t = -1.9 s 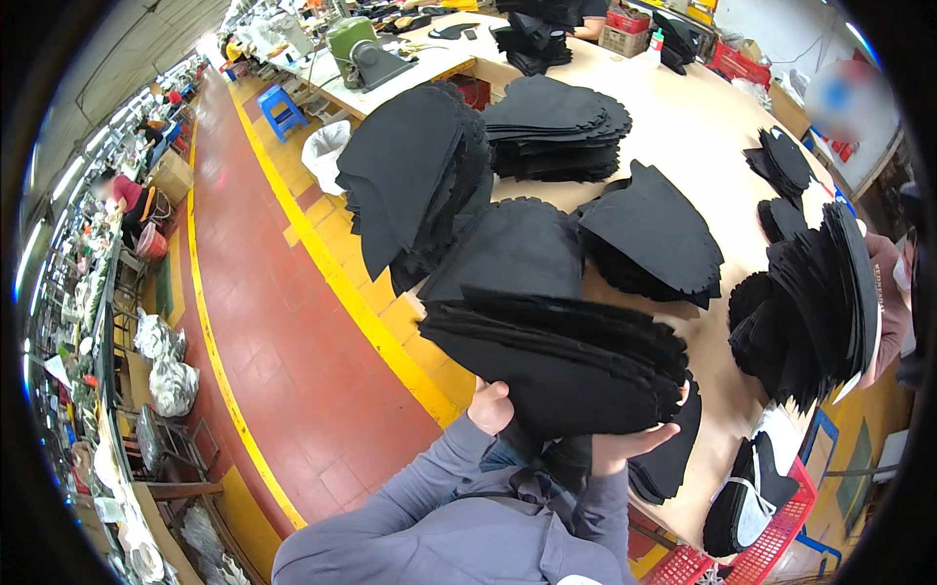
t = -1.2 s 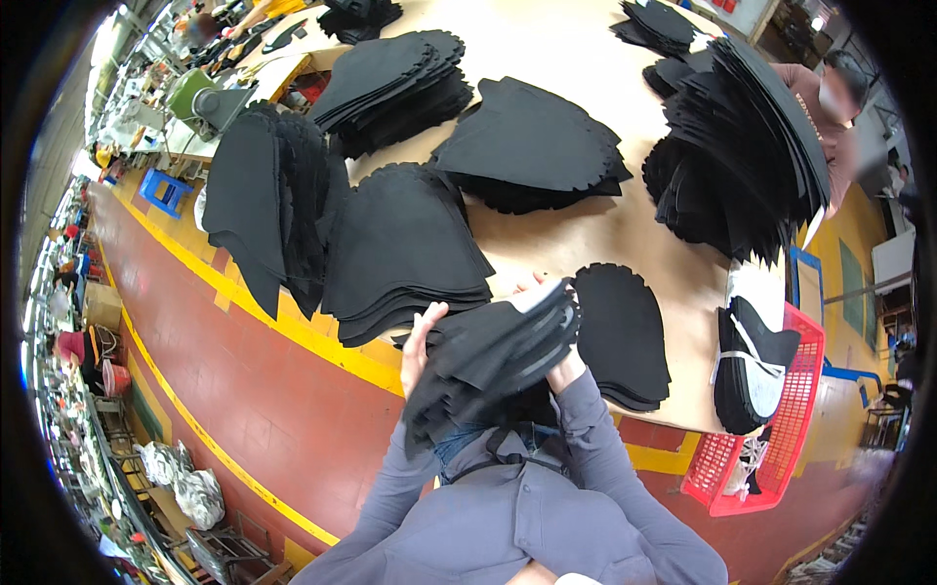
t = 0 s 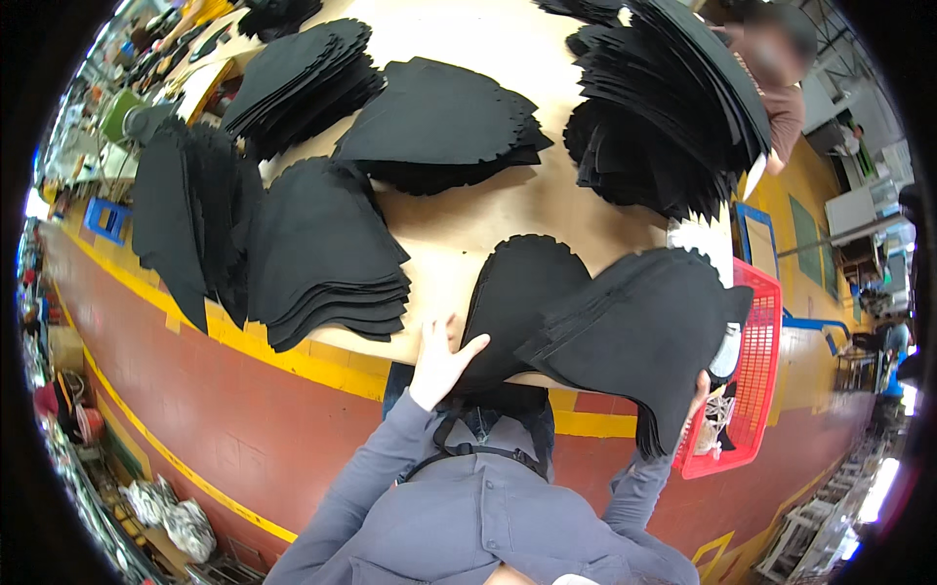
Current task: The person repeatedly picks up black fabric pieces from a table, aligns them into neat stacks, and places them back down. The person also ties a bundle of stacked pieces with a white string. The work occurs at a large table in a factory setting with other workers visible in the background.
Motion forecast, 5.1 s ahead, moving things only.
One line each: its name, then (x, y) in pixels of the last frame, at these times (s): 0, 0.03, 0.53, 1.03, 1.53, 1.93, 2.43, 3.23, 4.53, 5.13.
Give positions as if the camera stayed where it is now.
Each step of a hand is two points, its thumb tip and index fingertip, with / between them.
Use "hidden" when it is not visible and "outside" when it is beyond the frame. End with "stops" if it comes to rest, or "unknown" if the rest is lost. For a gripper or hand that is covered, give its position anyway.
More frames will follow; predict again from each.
stack of black fabric pieces: (644, 329) (650, 331) (624, 292) (591, 287) stops
stack of black fabric pieces: (520, 300) (520, 300) (482, 323) (409, 343) (391, 323) (435, 293) (449, 307) (447, 308) (419, 360) (378, 385)
left hand: (491, 353)/(463, 317) (488, 343)/(454, 316) (451, 355)/(424, 303) (378, 342)/(346, 288) (380, 356)/(331, 279) (369, 328)/(339, 287) (338, 335)/(317, 297) (334, 335)/(315, 300) (348, 336)/(348, 331) (355, 366)/(331, 347)
right hand: (703, 370)/(681, 342) (711, 376)/(689, 348) (689, 305)/(690, 277) (445, 350)/(452, 283) (432, 357)/(455, 266) (444, 337)/(477, 265) (476, 309)/(472, 292) (455, 307)/(467, 285) (448, 368)/(460, 296) (441, 359)/(440, 342)

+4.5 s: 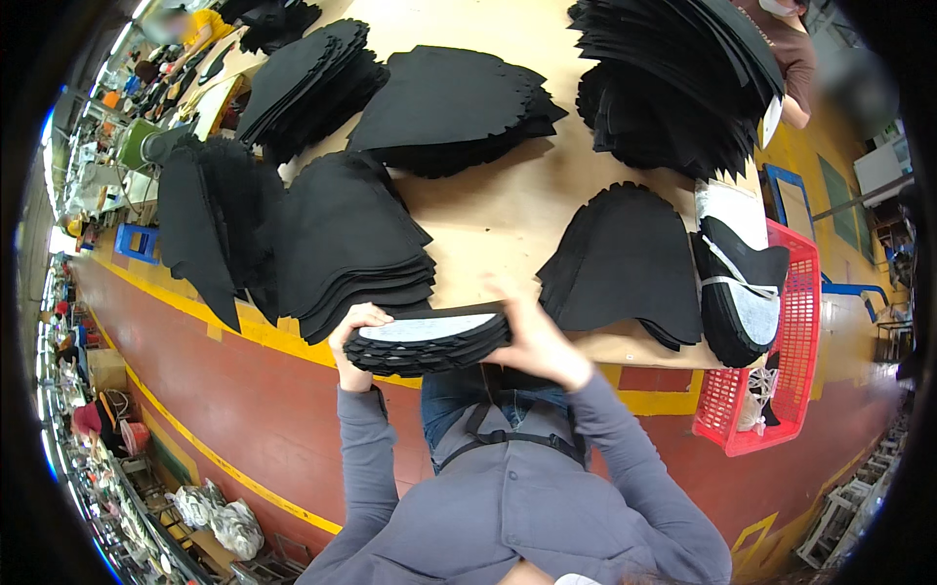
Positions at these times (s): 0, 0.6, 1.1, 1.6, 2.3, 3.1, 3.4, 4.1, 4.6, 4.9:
stack of black fabric pieces: (429, 339) (422, 354) (454, 351) (465, 349) (467, 354) (466, 351) (482, 354) (427, 317) (435, 293) (428, 292)
single black fabric piece: (348, 216) (348, 216) (348, 216) (338, 225) (350, 215) (327, 208) (423, 328) hidden hidden hidden
left hand: (378, 327)/(378, 322) (386, 356)/(359, 338) (392, 276)/(370, 236) (312, 269)/(317, 261) (328, 233)/(321, 241) (289, 221)/(289, 219) (474, 405)/(474, 379) (406, 336)/(361, 282) (434, 341)/(356, 257) (419, 328)/(360, 258)
right hand: (481, 353)/(487, 279) (470, 344)/(467, 326) (493, 344)/(493, 319) (509, 330)/(499, 326) (505, 328)/(500, 323) (500, 327)/(497, 320) (529, 306)/(507, 314) (483, 342)/(479, 237) (471, 328)/(503, 214) (470, 318)/(492, 250)

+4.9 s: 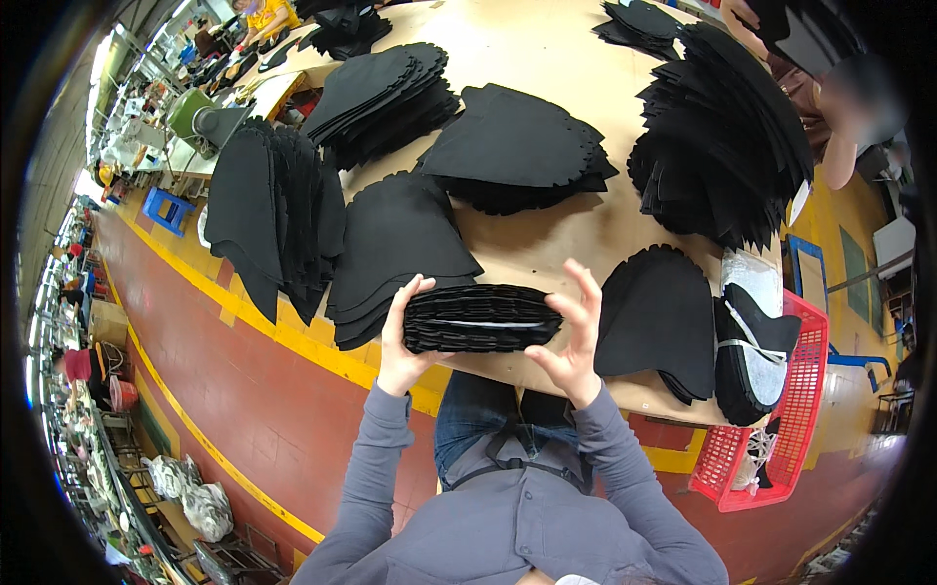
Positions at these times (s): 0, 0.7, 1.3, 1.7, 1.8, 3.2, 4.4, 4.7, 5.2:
stack of black fabric pieces: (480, 319) (481, 310) (484, 301) (467, 327) (469, 341) (517, 311) (523, 320) (520, 321) (534, 319)
left hand: (460, 352)/(418, 276) (453, 346)/(420, 278) (459, 345)/(431, 285) (456, 343)/(405, 291) (450, 345)/(400, 300) (463, 326)/(426, 284) (534, 401)/(529, 347) (533, 399)/(528, 346) (538, 394)/(531, 343)
right hand: (516, 349)/(549, 290) (529, 318)/(528, 311) (531, 313)/(529, 270) (495, 350)/(519, 301) (499, 359)/(523, 310) (554, 380)/(573, 343) (542, 370)/(565, 317) (555, 363)/(580, 314) (573, 357)/(584, 334)

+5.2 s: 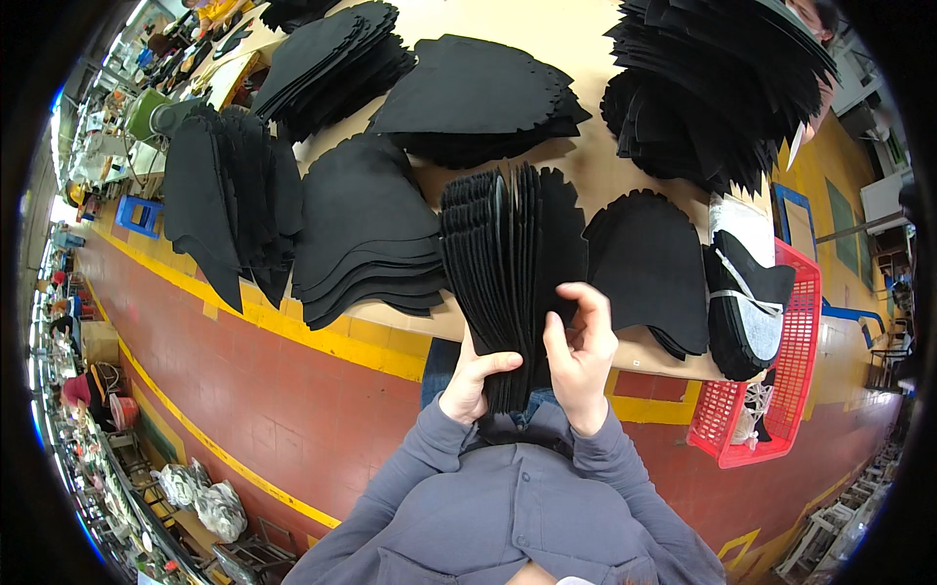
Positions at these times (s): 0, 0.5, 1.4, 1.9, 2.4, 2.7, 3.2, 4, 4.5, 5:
stack of black fabric pieces: (505, 278) (500, 277) (524, 271) (533, 271) (530, 270) (527, 270) (530, 269) (522, 268) (505, 271) (522, 271)
left hand: (517, 359)/(505, 303) (518, 361)/(505, 301) (522, 365)/(504, 302) (529, 366)/(501, 299) (530, 366)/(502, 299) (529, 365)/(502, 299) (528, 359)/(502, 298) (508, 361)/(505, 307) (483, 364)/(496, 321) (500, 364)/(511, 311)
right hand: (551, 317)/(561, 291) (532, 325)/(573, 267) (556, 317)/(554, 288) (545, 314)/(581, 262) (537, 313)/(566, 274) (548, 317)/(550, 279) (547, 312)/(543, 290) (539, 320)/(533, 292) (493, 341)/(512, 302) (525, 324)/(533, 290)

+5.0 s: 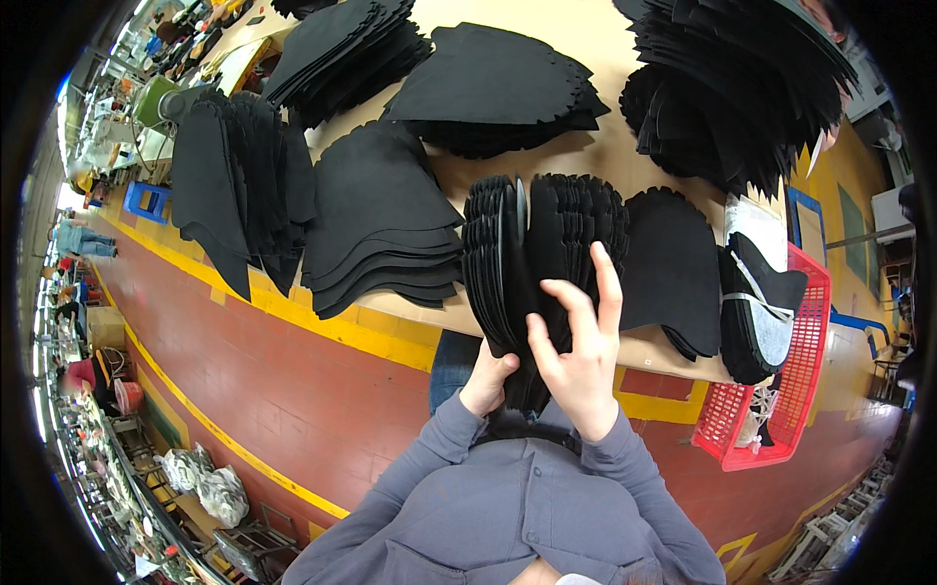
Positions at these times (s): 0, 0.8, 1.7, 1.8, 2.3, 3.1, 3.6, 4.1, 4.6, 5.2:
stack of black fabric pieces: (539, 266) (560, 266) (571, 282) (574, 281) (589, 308) (570, 298) (483, 271) (427, 257) (391, 350) (422, 340)
left hand: (514, 360)/(524, 305) (535, 349)/(526, 310) (542, 361)/(525, 302) (547, 356)/(528, 301) (531, 330)/(535, 296) (498, 327)/(469, 206) (456, 301)/(406, 224) (387, 280)/(363, 242) (358, 319)/(381, 286) (368, 322)/(382, 290)
right hand: (540, 320)/(551, 286) (521, 327)/(543, 302) (538, 341)/(553, 307) (535, 342)/(558, 301) (608, 325)/(655, 286) (606, 360)/(637, 298) (503, 291)/(561, 202) (477, 295)/(499, 219) (475, 347)/(471, 317) (525, 303)/(512, 321)

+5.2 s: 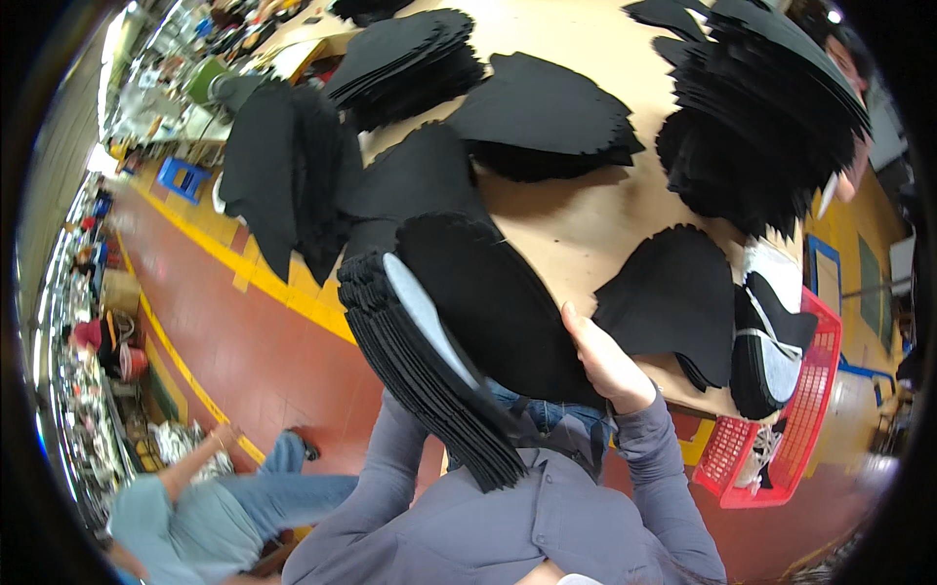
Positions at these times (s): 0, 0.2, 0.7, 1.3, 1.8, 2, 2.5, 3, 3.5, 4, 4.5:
stack of black fabric pieces: (461, 336) (483, 303) (515, 309) (540, 278) (527, 289) (534, 283) stops
smaller stack of black fabric pieces: hidden hidden hidden (670, 301) (662, 305) (666, 304) (726, 305) (675, 323) (696, 308) (671, 301) (720, 359)
left hand: (402, 321)/(418, 294) (425, 305)/(414, 278) (420, 297)/(428, 279) (487, 272)/(473, 269) (467, 295)/(456, 282) (501, 288)/(475, 261) (674, 317)/(683, 240) (642, 334)/(655, 278) (666, 315)/(657, 275) (650, 309)/(617, 274) (677, 373)/(696, 327)
right hand: (557, 315)/(540, 333) (519, 370)/(547, 319) (539, 353)/(549, 320) (699, 330)/(722, 317) (705, 313)/(713, 302) (698, 321)/(703, 307) (720, 366)/(761, 327) (687, 369)/(742, 316) (718, 333)/(742, 314) (709, 309)/(720, 302) (743, 358)/(763, 336)

